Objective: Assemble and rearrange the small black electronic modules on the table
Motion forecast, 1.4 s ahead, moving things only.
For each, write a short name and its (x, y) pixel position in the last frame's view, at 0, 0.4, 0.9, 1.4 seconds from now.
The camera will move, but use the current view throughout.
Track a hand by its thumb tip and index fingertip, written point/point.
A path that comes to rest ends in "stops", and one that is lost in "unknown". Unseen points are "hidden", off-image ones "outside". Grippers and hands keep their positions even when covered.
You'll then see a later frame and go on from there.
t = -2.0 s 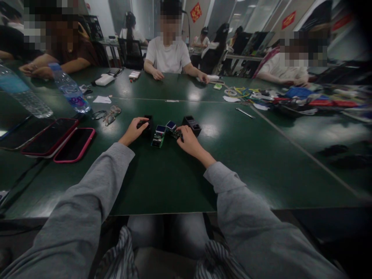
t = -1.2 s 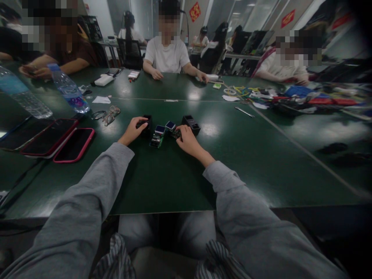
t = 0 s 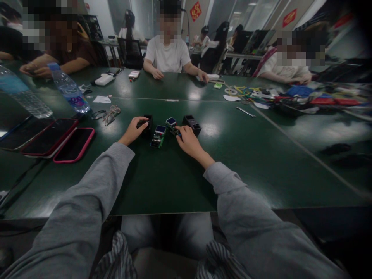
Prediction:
left hand: (146, 124)/(147, 120) (147, 124)/(147, 120) (146, 124)/(147, 120) (137, 119)/(139, 117)
right hand: (178, 136)/(174, 128) (159, 149)/(153, 139) (163, 146)/(157, 139) (164, 145)/(159, 136)

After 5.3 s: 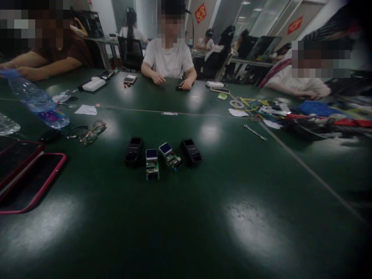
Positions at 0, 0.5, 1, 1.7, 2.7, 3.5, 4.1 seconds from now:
black cased module: (134, 151) (134, 151) (135, 151) (136, 151) (136, 153) (139, 147) (140, 147)
green circuit board with screen: (170, 157) (170, 157) (166, 157) (159, 158) stops

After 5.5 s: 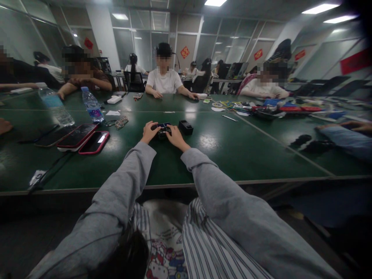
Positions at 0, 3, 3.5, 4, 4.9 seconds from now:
left hand: (159, 128)/(158, 124) (134, 98)/outside (149, 120)/(146, 117) (155, 128)/(155, 124) (159, 128)/(160, 123)

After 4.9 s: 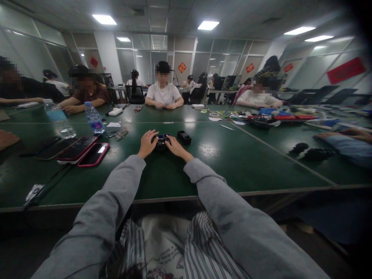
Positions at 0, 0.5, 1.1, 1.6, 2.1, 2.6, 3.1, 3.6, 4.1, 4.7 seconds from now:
black cased module: (155, 140) (153, 141) (152, 142) (147, 143) stops
black cased module: (184, 138) (186, 139) (173, 140) (170, 141) (168, 142) (169, 143) (170, 142) (170, 142) (172, 142) (174, 140)
left hand: (158, 139)/(159, 134) (156, 136)/(158, 136) (153, 139)/(154, 136) (148, 138)/(149, 135) (151, 138)/(151, 135) stops
right hand: (166, 142)/(166, 135) (173, 135)/(172, 131) (172, 142)/(173, 136) (168, 141)/(170, 139) (164, 142)/(163, 138) (164, 143)/(163, 139) (169, 137)/(167, 138) (168, 142)/(168, 139) (171, 143)/(171, 138) (174, 139)/(177, 135)

